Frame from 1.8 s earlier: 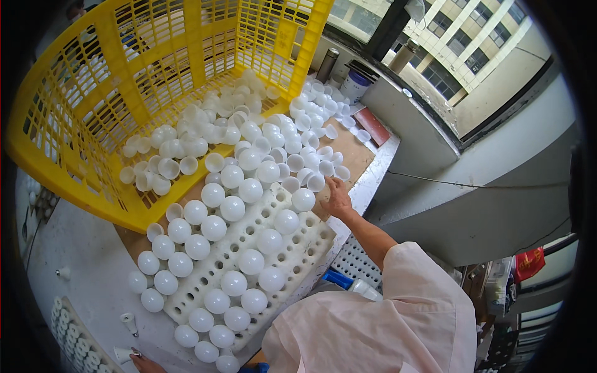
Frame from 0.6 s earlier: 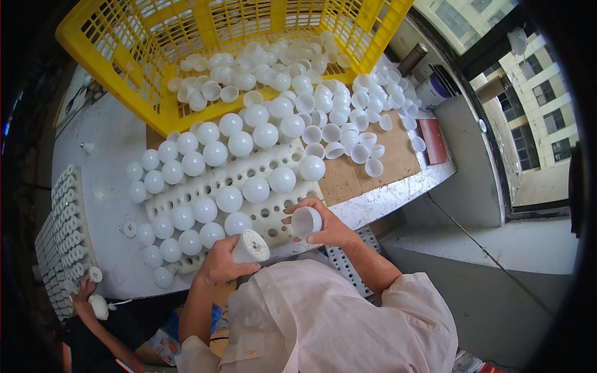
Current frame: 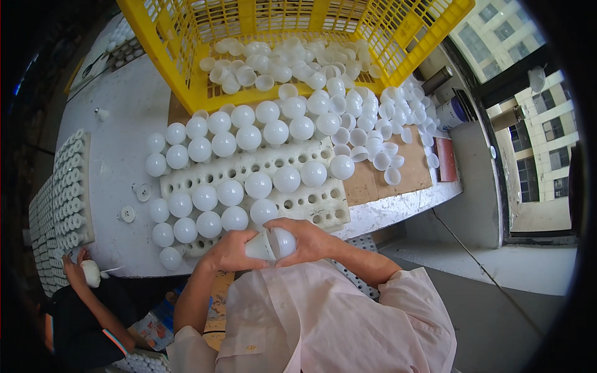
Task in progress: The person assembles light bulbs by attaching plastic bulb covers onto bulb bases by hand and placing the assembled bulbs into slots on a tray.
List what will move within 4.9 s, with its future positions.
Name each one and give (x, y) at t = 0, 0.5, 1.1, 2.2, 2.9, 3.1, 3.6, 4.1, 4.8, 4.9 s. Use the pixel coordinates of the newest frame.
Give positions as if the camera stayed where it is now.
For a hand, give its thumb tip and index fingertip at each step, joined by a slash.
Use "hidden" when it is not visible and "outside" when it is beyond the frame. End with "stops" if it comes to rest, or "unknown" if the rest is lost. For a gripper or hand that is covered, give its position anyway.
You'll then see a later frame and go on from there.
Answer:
white plastic bulb cover: (283, 242) (274, 245) (284, 233) (292, 204) stops
white plastic bulb cover: hidden hidden (392, 175) (392, 175) (385, 180) (359, 198) (329, 218) (299, 241) (345, 214) (344, 205)
white LED bulb base: (127, 214) (127, 214) (127, 214) (130, 229) (205, 229) (307, 217) (303, 223) (285, 240) (322, 207) (321, 198)
left hand: (264, 268)/(263, 247) (269, 267)/(262, 244) (247, 252)/(241, 235) (139, 232)/(131, 227) (211, 245)/(207, 220) (291, 242)/(294, 222) (292, 244)/(296, 228) (286, 261)/(281, 241) (237, 242)/(232, 222) (181, 222)/(180, 211)
right hand: (281, 266)/(267, 225) (269, 264)/(255, 229) (281, 246)/(282, 220) (293, 217)/(296, 190) (376, 183)/(397, 174) (348, 208)/(361, 183) (322, 240)/(318, 199) (294, 261)/(281, 220) (326, 228)/(340, 205) (332, 215)/(342, 192)

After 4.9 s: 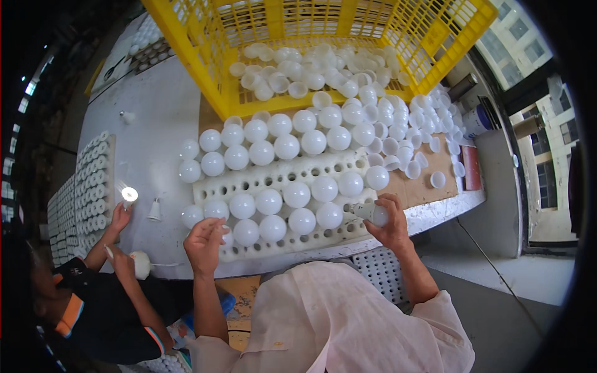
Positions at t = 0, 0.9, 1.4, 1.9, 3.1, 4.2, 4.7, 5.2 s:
white plastic bulb cover: (379, 215) (354, 210) stops
white plastic bulb cover: hidden (415, 172) (413, 169) (387, 223) (346, 251) (343, 256) (373, 239) (378, 202)
white LED bulb base: (155, 210) (152, 196) (197, 228) (343, 234) (326, 248) (328, 250) (357, 236) hidden
left hand: (218, 231)/(216, 220) (156, 207)/(149, 208) (182, 238)/(181, 225) (315, 239)/(319, 223) (315, 247)/(312, 240) (329, 254)/(318, 251) (317, 237)/(312, 227) (187, 220)/(187, 216)
right hand: (366, 224)/(377, 203) (414, 209)/(427, 201) (403, 177)/(420, 167) (374, 239)/(381, 205) (335, 269)/(327, 230) (330, 266)/(328, 244) (358, 252)/(368, 227) (389, 181)/(396, 167)

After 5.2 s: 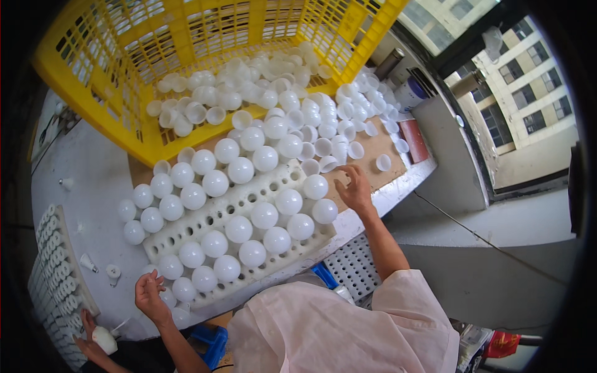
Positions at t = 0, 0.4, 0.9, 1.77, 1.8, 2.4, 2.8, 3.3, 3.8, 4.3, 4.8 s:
white plastic bulb cover: hidden hidden (383, 184) (288, 270) (288, 270) (282, 286) (257, 287) (202, 299) (201, 307) stops
white LED bulb base: (113, 272) (113, 272) (117, 269) (267, 289) (268, 288) (266, 295) (239, 300) hidden hidden hidden hidden
white LED bulb base: (88, 263) (88, 263) (88, 263) (88, 263) (88, 263) (88, 263) (88, 263) (88, 263) (98, 247) (94, 222) (177, 278)
left hand: (150, 277)/(150, 272) (122, 288)/(110, 283) (128, 272)/(115, 272) (274, 300)/(266, 276) (274, 300)/(267, 277) (279, 299)/(267, 288) (246, 297)/(236, 286) (128, 276)/(124, 274) (104, 251)/(95, 255) (96, 224)/(97, 221) (182, 293)/(171, 262)
right hand: (336, 184)/(340, 168) (337, 186)/(347, 168) (374, 185)/(383, 177) (292, 290)/(269, 256) (293, 290)/(269, 258) (279, 299)/(259, 279) (260, 299)/(244, 285) (217, 307)/(200, 309) (285, 273)/(278, 263) (352, 190)/(362, 180) (349, 173)/(368, 163)

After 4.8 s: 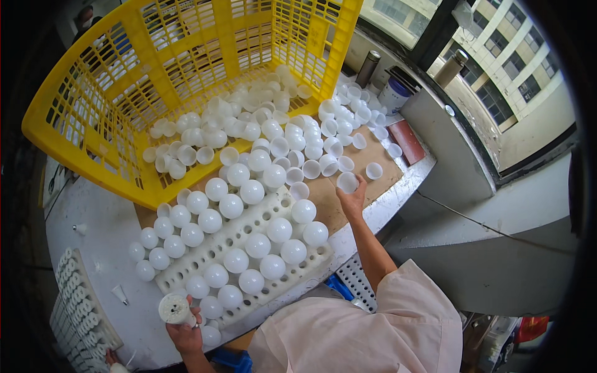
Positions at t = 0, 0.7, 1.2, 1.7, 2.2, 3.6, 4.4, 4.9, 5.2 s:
white plastic bulb cover: (347, 183) (313, 268) (294, 299) (286, 315) (239, 322) (226, 325) stops
white LED bulb base: (176, 311) (283, 286) (276, 305) (268, 318) hidden hidden hidden hidden hidden
white plastic bulb cover: (374, 171) (374, 171) (374, 171) (374, 171) (374, 171) (379, 168) (367, 189) (308, 271) (305, 280)
white LED bulb base: hidden (124, 331) (124, 331) (124, 331) (124, 331) (145, 344) (255, 328) (283, 301) (281, 306)
left hand: (186, 323)/(176, 297) (285, 300)/(286, 283) (290, 313)/(281, 298) (283, 323)/(274, 312) (166, 327)/(160, 321) (151, 346)/(144, 331) (274, 333)/(255, 317) (298, 314)/(285, 297) (295, 321)/(281, 302)
right hand: (337, 190)/(355, 176) (322, 284)/(297, 249) (301, 315)/(273, 287) (286, 323)/(271, 315) (251, 326)/(230, 324) (375, 180)/(394, 170) (369, 201)/(366, 177) (327, 289)/(297, 263) (317, 304)/(289, 274)

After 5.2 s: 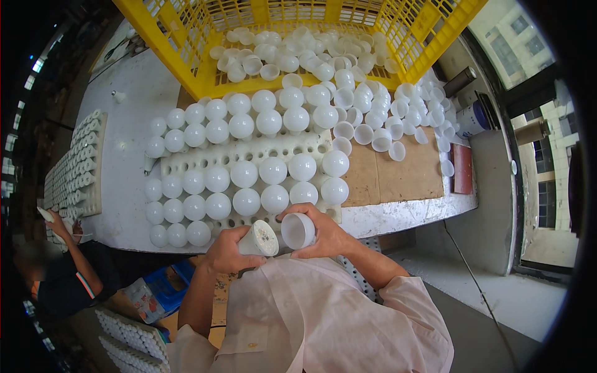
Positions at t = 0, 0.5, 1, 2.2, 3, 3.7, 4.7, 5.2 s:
white plastic bulb cover: (298, 230) (277, 240) (267, 245) (224, 231) stops
white plastic bulb cover: (396, 151) (396, 151) (396, 151) (396, 151) (399, 156) (370, 180) (300, 215) (270, 242)
white LED bulb base: (149, 162) (149, 162) (149, 162) (149, 162) (118, 199) (242, 204) (264, 225) (254, 238)
left hand: (263, 263)/(262, 238) (259, 266)/(257, 242) (262, 262)/(255, 245) (146, 172)/(137, 174) (118, 198)/(120, 191) (242, 225)/(250, 203) (267, 244)/(272, 230) (262, 257)/(259, 238)
right hand: (294, 259)/(287, 212) (279, 264)/(264, 220) (263, 260)/(250, 227) (239, 249)/(219, 235) (390, 164)/(412, 162) (366, 194)/(376, 164) (304, 237)/(292, 193) (268, 261)/(251, 224)

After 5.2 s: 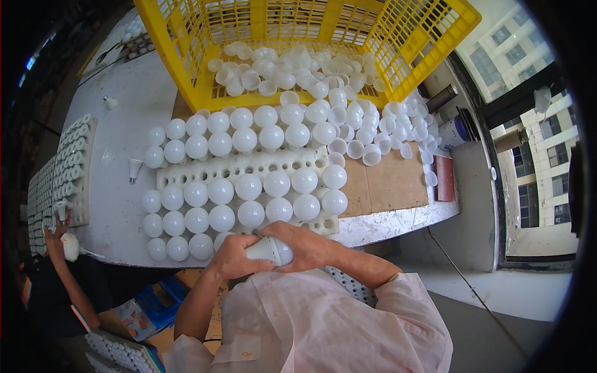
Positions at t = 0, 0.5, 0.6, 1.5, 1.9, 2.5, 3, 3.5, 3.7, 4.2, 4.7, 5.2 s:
white plastic bulb cover: (282, 251) (270, 250) (269, 250) (264, 234) (253, 239) (260, 240) (253, 241) (253, 241) (253, 241) (253, 241) hidden hidden
white LED bulb base: (262, 249) (257, 249) (256, 249) (250, 251) (237, 254) hidden hidden hidden hidden hidden hidden hidden
white plastic bulb cover: hidden hidden hidden hidden hidden hidden (349, 141) (372, 160) (374, 157) (377, 189) (343, 224) (300, 240)
white LED bulb base: (135, 168) (135, 168) (135, 168) (135, 168) (135, 168) (135, 168) (97, 190) (107, 181) (167, 163) (415, 170) (299, 237) (271, 244)
left hand: (272, 266)/(266, 249) (268, 262)/(260, 247) (268, 261)/(258, 248) (254, 233)/(264, 250) (235, 220)/(260, 231) (120, 200)/(121, 202) (121, 192)/(122, 205) (108, 214)/(113, 204) (120, 231)/(123, 215) (204, 243)/(202, 212) (288, 261)/(290, 235) (274, 269)/(276, 243)
right hand: (278, 270)/(262, 234) (267, 261)/(254, 239) (266, 262)/(254, 240) (261, 258)/(253, 216) (249, 265)/(246, 208) (264, 255)/(257, 233) (291, 254)/(292, 234) (368, 162)/(386, 161) (370, 156)/(388, 155) (369, 196)/(385, 182) (333, 245)/(337, 206) (292, 265)/(289, 221)

